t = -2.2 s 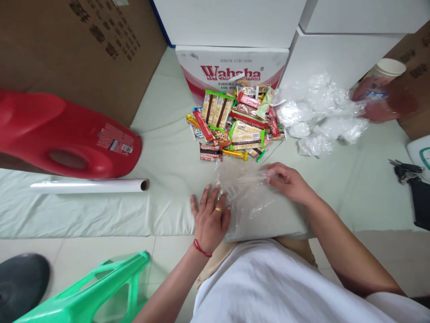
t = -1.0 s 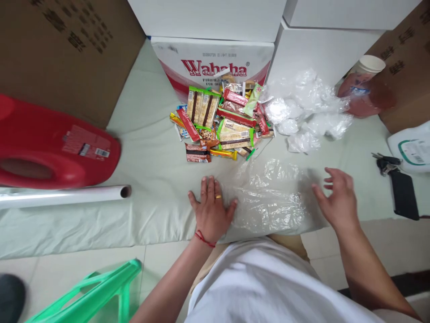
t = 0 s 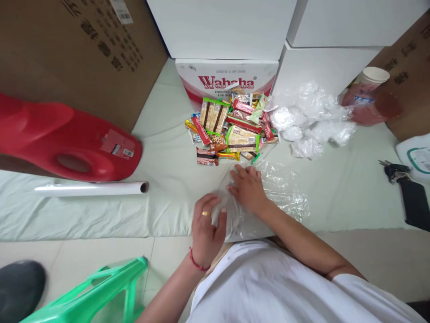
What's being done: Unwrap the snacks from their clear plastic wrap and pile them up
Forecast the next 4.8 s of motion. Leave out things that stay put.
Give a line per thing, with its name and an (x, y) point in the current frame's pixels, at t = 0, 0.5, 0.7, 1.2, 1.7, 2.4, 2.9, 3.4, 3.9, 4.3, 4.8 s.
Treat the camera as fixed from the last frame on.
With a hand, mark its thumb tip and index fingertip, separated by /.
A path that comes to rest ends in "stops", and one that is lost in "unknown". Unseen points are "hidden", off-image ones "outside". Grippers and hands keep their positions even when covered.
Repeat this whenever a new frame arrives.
clear plastic wrap sheet: (265, 197) (263, 199) (259, 200) (258, 198) (256, 203) (256, 202) (247, 204) stops
green-edged cracker packet: (243, 140) (243, 140) (243, 140) (243, 140) (241, 139) (255, 145) (264, 194) (251, 198) (248, 201) (247, 201) (250, 198)
left hand: (222, 211)/(223, 201) (237, 171)/(243, 173) (240, 176)/(243, 175) (241, 187)/(241, 173) (240, 189)/(239, 174) (238, 187)/(238, 173) (232, 189)/(231, 173) (227, 190)/(227, 175) stops
right hand: (228, 188)/(230, 175) (237, 211)/(232, 197) (235, 239)/(225, 228) (235, 237)/(227, 233) (246, 150)/(247, 136) (254, 156)/(260, 146) (265, 204)/(266, 191) (258, 206)/(254, 192) (250, 211)/(247, 191) (245, 213)/(244, 192) (249, 208)/(249, 189)

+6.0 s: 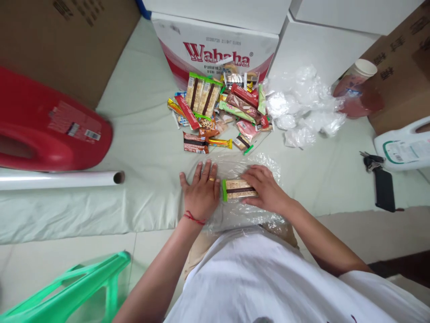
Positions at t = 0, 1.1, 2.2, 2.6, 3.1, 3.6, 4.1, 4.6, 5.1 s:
clear plastic wrap sheet: (239, 196) (242, 187) (241, 176) (242, 175) (241, 176) (245, 175) (246, 175) (241, 176) (239, 180)
green-edged cracker packet: (241, 189) (243, 189) (244, 185) (244, 185) (244, 185) (245, 184) (249, 184) (248, 185) (244, 185)
left hand: (217, 180)/(217, 164) (204, 213)/(204, 215) (197, 187)/(202, 183) (195, 191)/(199, 193) (205, 197)/(203, 193) (222, 201)/(230, 194) (243, 191)/(250, 186) (241, 187)/(247, 183) (236, 190)/(242, 192)
right hand: (243, 201)/(241, 178) (282, 197)/(279, 199) (244, 199)/(232, 190) (246, 198)/(233, 189) (245, 198)/(232, 189) (245, 199)/(233, 190) (282, 190)/(275, 187) (248, 160)/(247, 158) (250, 193)/(243, 195)

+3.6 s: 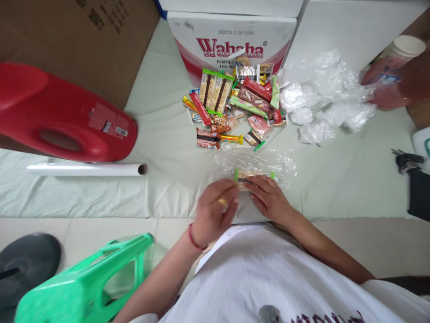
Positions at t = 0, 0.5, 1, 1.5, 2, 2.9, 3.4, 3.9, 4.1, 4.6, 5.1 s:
clear plastic wrap sheet: (254, 171) (256, 170) (252, 171) (248, 176) (244, 180) (261, 181) (263, 183) (259, 181) (248, 177) (253, 177) (255, 179)
left hand: (231, 195)/(238, 189) (252, 187)/(259, 182) (251, 183)/(257, 179) (245, 185)/(252, 188) (219, 159)/(216, 153) (250, 194)/(253, 176) (249, 193)/(255, 176) (251, 193)/(257, 177) (254, 193)/(256, 188) (247, 201)/(259, 193) (249, 198)/(260, 180)
right hand: (254, 195)/(242, 185) (293, 187)/(285, 184) (259, 156)/(258, 154) (259, 189)/(252, 190) (256, 202)/(252, 202) (281, 159)/(279, 163) (304, 173)/(300, 174) (276, 179)/(279, 185) (257, 177)/(256, 182) (250, 198)/(244, 183) (274, 202)/(265, 198)

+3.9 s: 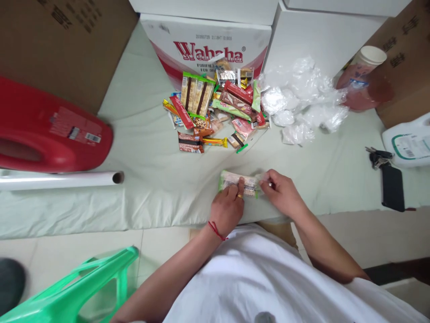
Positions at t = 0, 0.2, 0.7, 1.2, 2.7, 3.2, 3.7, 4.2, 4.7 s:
clear plastic wrap sheet: (243, 184) (232, 180) (238, 180) (241, 182) (392, 77) (354, 91) (350, 89) stops
green-edged cracker packet: (240, 184) (234, 181) (238, 181) (240, 182) (392, 77) (354, 91) (350, 89) stops
clear plastic wrap sheet: hidden hidden hidden hidden hidden hidden hidden (305, 78) (251, 156)
left hand: (237, 196)/(243, 179) (240, 196)/(243, 191) (230, 205)/(242, 196) (235, 202)/(246, 183) unknown
right hand: (260, 181)/(263, 186) (242, 180)/(241, 185) (236, 201)/(229, 187) (258, 205)/(249, 200) (391, 66)/(398, 67) (380, 64)/(371, 67) (287, 109)/(278, 106) (311, 80)/(312, 85) (256, 161)/(257, 161)

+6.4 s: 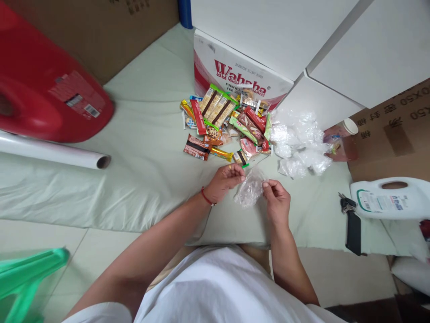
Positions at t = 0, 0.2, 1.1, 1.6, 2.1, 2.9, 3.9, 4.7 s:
clear plastic wrap sheet: (250, 188) (247, 191) (261, 189) (261, 186) (266, 188) (254, 194) (266, 186) (251, 199)
left hand: (249, 179)/(243, 177) (252, 181)/(247, 183) (244, 168)/(239, 171) (256, 195)/(254, 168) (251, 195)/(248, 198) (253, 187)/(250, 192) (243, 171)/(240, 175) (227, 226)/(239, 220)
right hand: (264, 183)/(262, 184) (254, 188)/(252, 188) (277, 179)/(274, 183) (275, 178)/(273, 177) (281, 179)/(278, 182) (257, 196)/(257, 198) (289, 202)/(289, 203) (290, 208)/(285, 201)

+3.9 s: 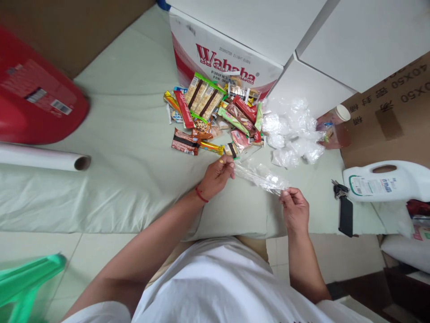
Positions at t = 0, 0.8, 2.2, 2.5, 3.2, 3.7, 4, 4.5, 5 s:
clear plastic wrap sheet: (259, 178) (245, 192) (232, 195) (228, 195) (224, 203) (227, 202) (226, 201) (232, 201) (235, 198)
left hand: (234, 164)/(232, 169) (221, 220)/(232, 213) (202, 189)/(201, 196) (202, 193)/(197, 206) (190, 203)/(196, 213) (206, 201)/(185, 178) (184, 185)/(164, 167) (202, 195)/(201, 179) (211, 184)/(214, 176)
right hand: (283, 192)/(283, 193) (284, 198)/(279, 191) (251, 212)/(259, 194) (250, 189)/(248, 188) (246, 184)/(244, 187) (248, 183)/(248, 188) (254, 184)/(254, 189) (271, 186)/(272, 185) (203, 244)/(192, 236)

